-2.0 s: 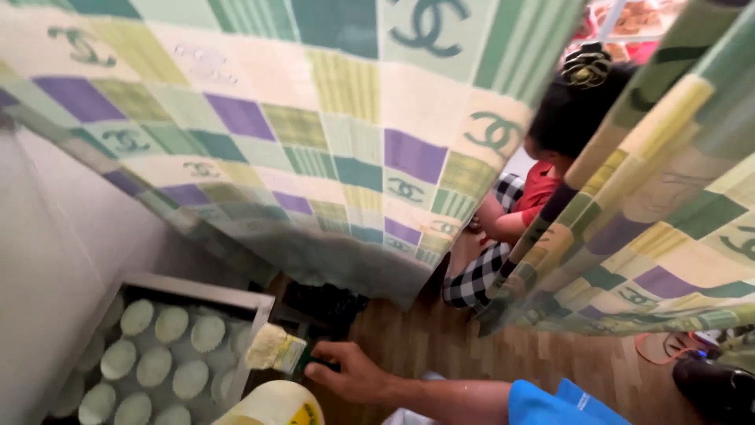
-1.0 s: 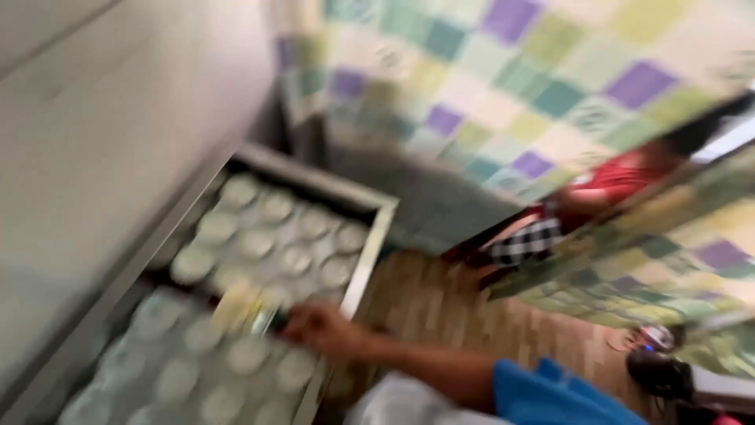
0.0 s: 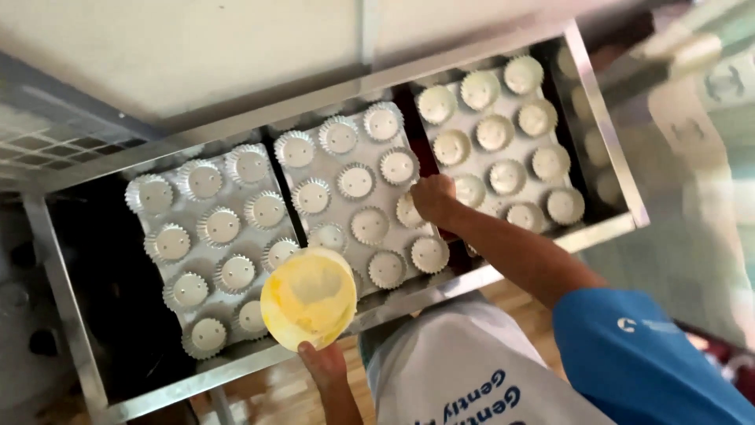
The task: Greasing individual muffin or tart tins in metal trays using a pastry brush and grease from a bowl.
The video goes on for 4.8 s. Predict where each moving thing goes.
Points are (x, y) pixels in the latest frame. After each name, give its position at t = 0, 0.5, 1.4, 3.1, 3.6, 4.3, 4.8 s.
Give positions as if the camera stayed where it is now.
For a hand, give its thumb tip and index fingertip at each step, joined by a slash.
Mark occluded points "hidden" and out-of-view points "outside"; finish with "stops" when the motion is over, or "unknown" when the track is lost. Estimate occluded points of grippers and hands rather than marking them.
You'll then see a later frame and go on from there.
green-handled pastry brush: (412, 203) (420, 204) (428, 219) hidden hidden (573, 135) (486, 159)
plastic tub of yellow grease: (309, 299) (297, 297) (285, 291) hidden hidden (437, 227) (375, 375)
left hand: (305, 347)/(291, 308) (280, 344)/(281, 302) (263, 328)/(269, 297) unknown
right hand: (430, 203)/(428, 205) (431, 217)/(431, 215) (430, 235)/(426, 234) (461, 226)/(461, 235) unknown

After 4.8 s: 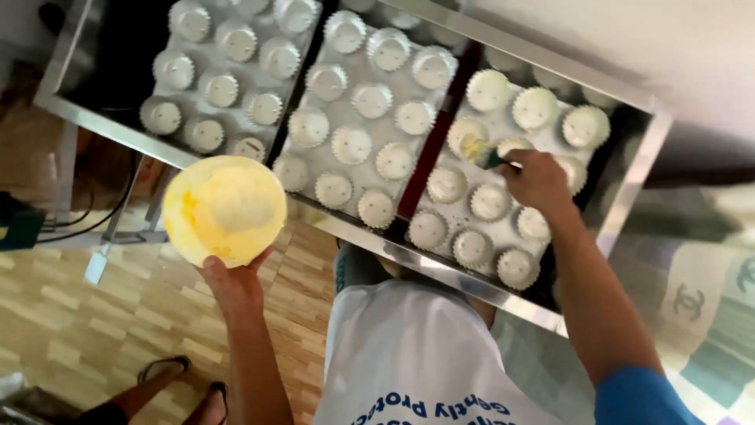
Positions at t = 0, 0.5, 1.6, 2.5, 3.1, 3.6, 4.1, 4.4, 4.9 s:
green-handled pastry brush: (486, 156) (412, 121) (405, 116) (413, 99) (420, 99) (270, 112) (339, 86) (370, 103) (363, 105)
plastic tub of yellow grease: (225, 213) (202, 160) (221, 123) (201, 110) (224, 113) (229, 98) (216, 99) (176, 96) (165, 88)
left hand: (202, 247)/(187, 228) (164, 186)/(151, 160) (172, 150)/(187, 119) (161, 143)/(173, 112) (185, 139)/(190, 112) (217, 122)/(203, 82) (203, 121)/(175, 91) (148, 113)/(139, 98) (126, 111)/(128, 84)
right hand: (502, 166)/(502, 160) (427, 134)/(435, 135) (421, 111)/(429, 115) (430, 99)/(442, 101) (430, 112)/(444, 113) (290, 127)/(295, 135) (348, 101)/(357, 107) (382, 107)/(390, 109) (375, 101)/(384, 109)

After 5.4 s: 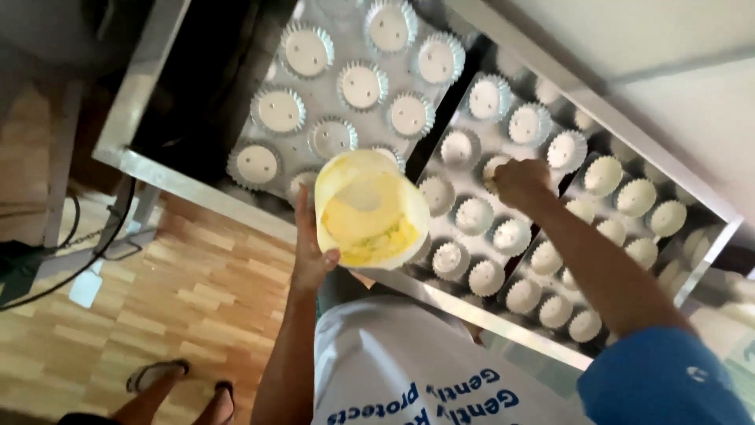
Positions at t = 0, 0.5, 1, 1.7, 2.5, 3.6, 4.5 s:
green-handled pastry brush: (494, 177) (507, 170) (517, 166) (482, 217) (453, 206) (458, 151) (484, 140)
plastic tub of yellow grease: (370, 210) (370, 210) (374, 213) (378, 215) (368, 194) (294, 185) (318, 186)
left hand: (345, 258)/(301, 181) (338, 258)/(302, 182) (341, 257)/(308, 179) (349, 255)/(318, 179) (363, 227)/(307, 179) (250, 228)/(278, 174) (294, 231)/(295, 199)
right hand: (514, 185)/(521, 188) (521, 190)/(527, 189) (529, 180)/(532, 181) (498, 238)/(500, 239) (485, 227)/(479, 224) (484, 158)/(489, 161) (493, 155)/(495, 157)

